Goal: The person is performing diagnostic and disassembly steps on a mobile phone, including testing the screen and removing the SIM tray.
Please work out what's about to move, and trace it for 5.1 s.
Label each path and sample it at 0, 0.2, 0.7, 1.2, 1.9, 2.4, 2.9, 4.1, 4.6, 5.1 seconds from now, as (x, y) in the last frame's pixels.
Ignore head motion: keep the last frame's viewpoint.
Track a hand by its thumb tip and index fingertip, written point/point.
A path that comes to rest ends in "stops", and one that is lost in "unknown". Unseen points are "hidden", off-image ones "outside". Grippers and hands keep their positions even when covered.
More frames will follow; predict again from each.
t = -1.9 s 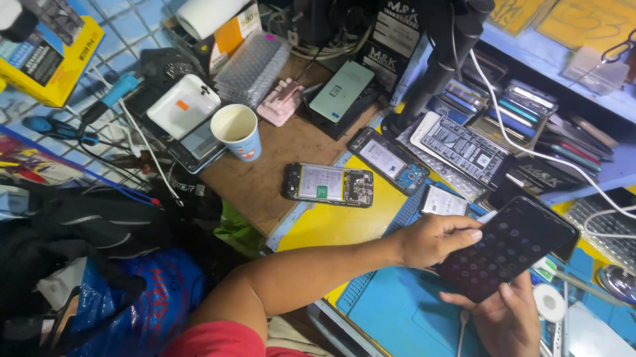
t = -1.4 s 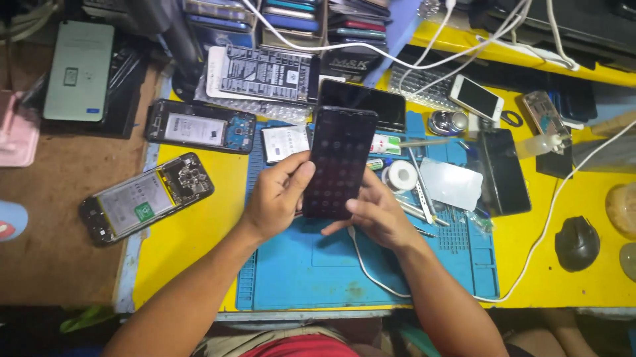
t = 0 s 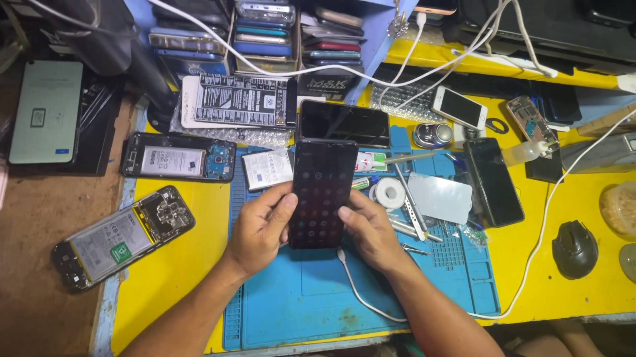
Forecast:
black smartphone with app icons: (322, 194) (325, 198) (327, 201) (321, 189) outside outside outside outside stops
stack of flat black-and-white printed packages: (238, 102) (238, 102) (238, 102) (238, 102) (238, 102) (238, 102) (238, 102) (238, 102) (238, 102) (252, 99)
left hand: (290, 198)/(304, 187) (293, 203)/(309, 191) (296, 206)/(309, 193) (318, 220)/(288, 158) outside outside outside outside (283, 218)/(293, 207) (244, 125)/(250, 106)
right hand: (343, 206)/(327, 186) (347, 202)/(332, 184) (347, 205)/(334, 184) (344, 198)/(328, 201) (344, 216)/(324, 199) (350, 212)/(333, 197) (345, 214)/(330, 198) (345, 220)/(335, 203) (340, 219)/(326, 206) (343, 215)/(328, 204)

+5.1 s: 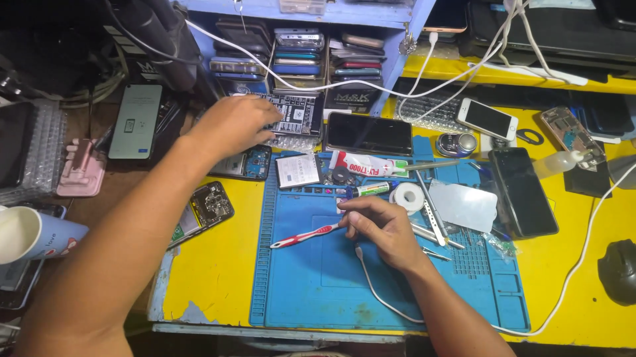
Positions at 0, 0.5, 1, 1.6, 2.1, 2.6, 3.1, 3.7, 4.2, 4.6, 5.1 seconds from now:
black smartphone with red battery: hidden (280, 132) (250, 119) (375, 190) (379, 201) (370, 214) (362, 224) (368, 228) (391, 233) (384, 235) (313, 246)
stack of flat black-and-white printed packages: (278, 114) (263, 109) (159, 181) (248, 126) (268, 117) (270, 110) stops
left hand: (271, 135)/(277, 120) (247, 116)/(253, 114) (154, 200)/(161, 191) (247, 144)/(252, 140) (272, 151)/(276, 130) (281, 157)/(286, 148) (301, 253)/(304, 247) (295, 270)/(299, 262) (296, 269)/(301, 261) (299, 271)/(304, 264) (300, 257)/(312, 240)
right hand: (351, 216)/(339, 206) (342, 203)/(335, 192) (277, 146)/(267, 109) (405, 199)/(362, 196) (419, 202)/(362, 209) (412, 223)/(349, 222) (397, 231)/(340, 229) (403, 248)/(345, 233) (421, 260)/(361, 245) (416, 258)/(356, 243) (334, 287)/(347, 245)

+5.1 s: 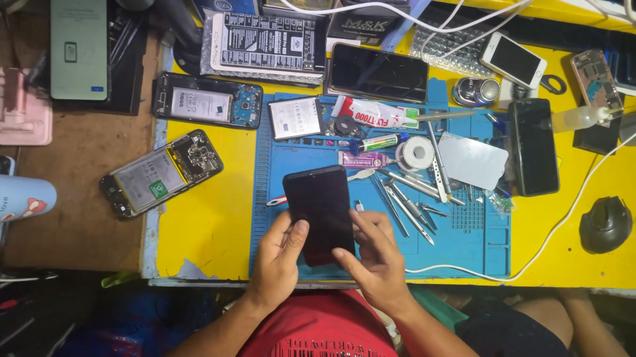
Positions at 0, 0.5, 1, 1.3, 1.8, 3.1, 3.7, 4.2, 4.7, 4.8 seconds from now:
black smartphone with red battery: (320, 215) (317, 237) (304, 247) (306, 249) (305, 258) (116, 40) (191, 9) outside (89, 31) (81, 4)
white charging cable: (422, 269) (422, 269) (422, 269) (366, 231) (410, 239) (401, 240) stops
left hand: (306, 226)/(316, 204) (303, 222)/(322, 205) (285, 223)/(346, 212) (277, 228)/(354, 216) (284, 245)/(344, 215) (104, 25)/outside (183, 49)/outside outside outside outside
right hand: (339, 253)/(355, 212) (337, 274)/(336, 237) (349, 261)/(349, 243) (362, 252)/(355, 232) (417, 212)/(412, 196) (230, 20)/(241, 21) outside (283, 20)/outside (228, 94)/(225, 76) (242, 30)/outside

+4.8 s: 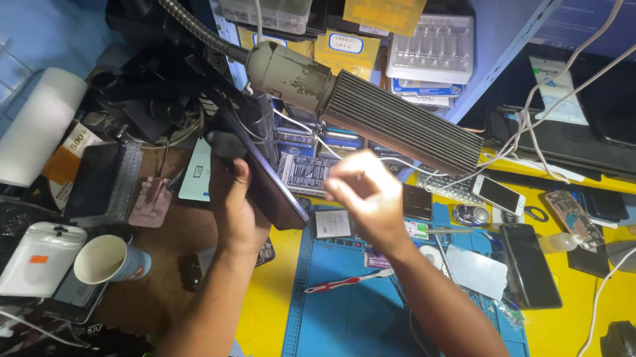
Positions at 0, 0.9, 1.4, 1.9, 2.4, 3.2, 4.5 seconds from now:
black smartphone with red battery: (260, 171) (265, 133) (270, 138) (267, 132) (307, 233) (331, 299) (325, 302)
small SIM tray: hidden hidden hidden hidden hidden (364, 330) (376, 319)
SIM ejector pin on a metal keychain: (320, 134) (327, 143) (325, 148) (326, 145) hidden hidden hidden
left hand: (239, 143)/(232, 127) (261, 118)/(226, 80) (259, 116)/(216, 77) (263, 120)/(211, 72) (323, 231)/(273, 195) (339, 287)/(309, 254) (336, 297)/(312, 262)
right hand: (324, 182)/(327, 168) (325, 169)/(334, 158) (323, 172)/(332, 166) (330, 166)/(333, 163) (347, 260)/(343, 255) (373, 333)/(374, 331) (359, 345)/(355, 337)

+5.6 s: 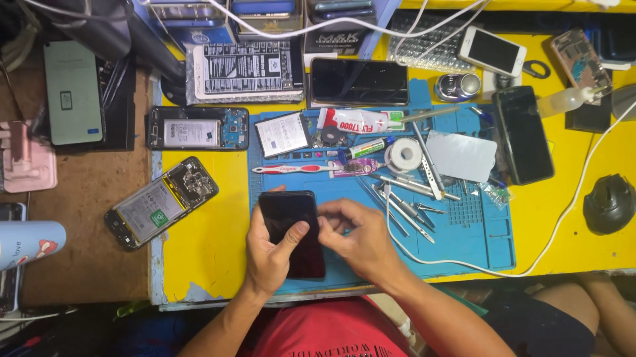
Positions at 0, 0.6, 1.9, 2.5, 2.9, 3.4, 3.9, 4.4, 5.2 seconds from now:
black smartphone with red battery: (293, 234) (314, 226) (343, 252) (320, 265) (302, 266) (307, 295) (310, 306) (305, 306) (304, 289)
left hand: (302, 223)/(281, 188) (340, 243)/(295, 190) (358, 273)/(339, 233) (304, 274)/(306, 243) (283, 255)/(285, 244) (300, 300)/(300, 287) (311, 316)/(314, 304) (323, 325)/(317, 317) (295, 304)/(301, 281)
right hand: (319, 220)/(318, 208) (345, 225)/(338, 210) (371, 267)/(355, 227) (372, 259)/(360, 241) (369, 265)/(361, 255) (360, 316)/(358, 315) (351, 319)/(342, 314) (322, 309)/(320, 299) (363, 345)/(309, 296)

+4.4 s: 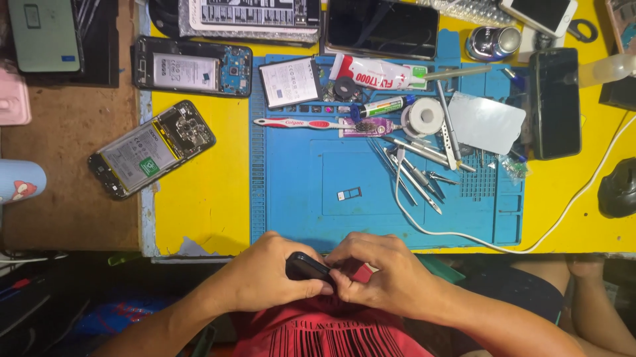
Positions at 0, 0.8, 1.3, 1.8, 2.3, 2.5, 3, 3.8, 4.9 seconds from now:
black smartphone with red battery: (310, 270) (312, 253) (319, 201) (312, 205) (323, 185) (345, 186) (351, 189) (308, 185) (294, 223)
black phone back cover with pink sticker: hidden hidden hidden hidden hidden hidden hidden (339, 209) (316, 149)
left hand: (328, 289)/(321, 282) (303, 267)/(310, 244) (326, 255)/(297, 157) (311, 261)/(294, 166) (331, 240)/(324, 154) (334, 236)/(357, 169) (324, 231)/(366, 181) (287, 213)/(314, 169) (293, 235)/(277, 199)
right hand: (329, 275)/(328, 264) (372, 313)/(315, 260) (327, 259)/(330, 196) (320, 261)/(323, 202) (334, 244)/(334, 197) (383, 202)/(385, 163) (396, 196)/(393, 175) (390, 183)/(379, 172) (379, 200)/(374, 193)

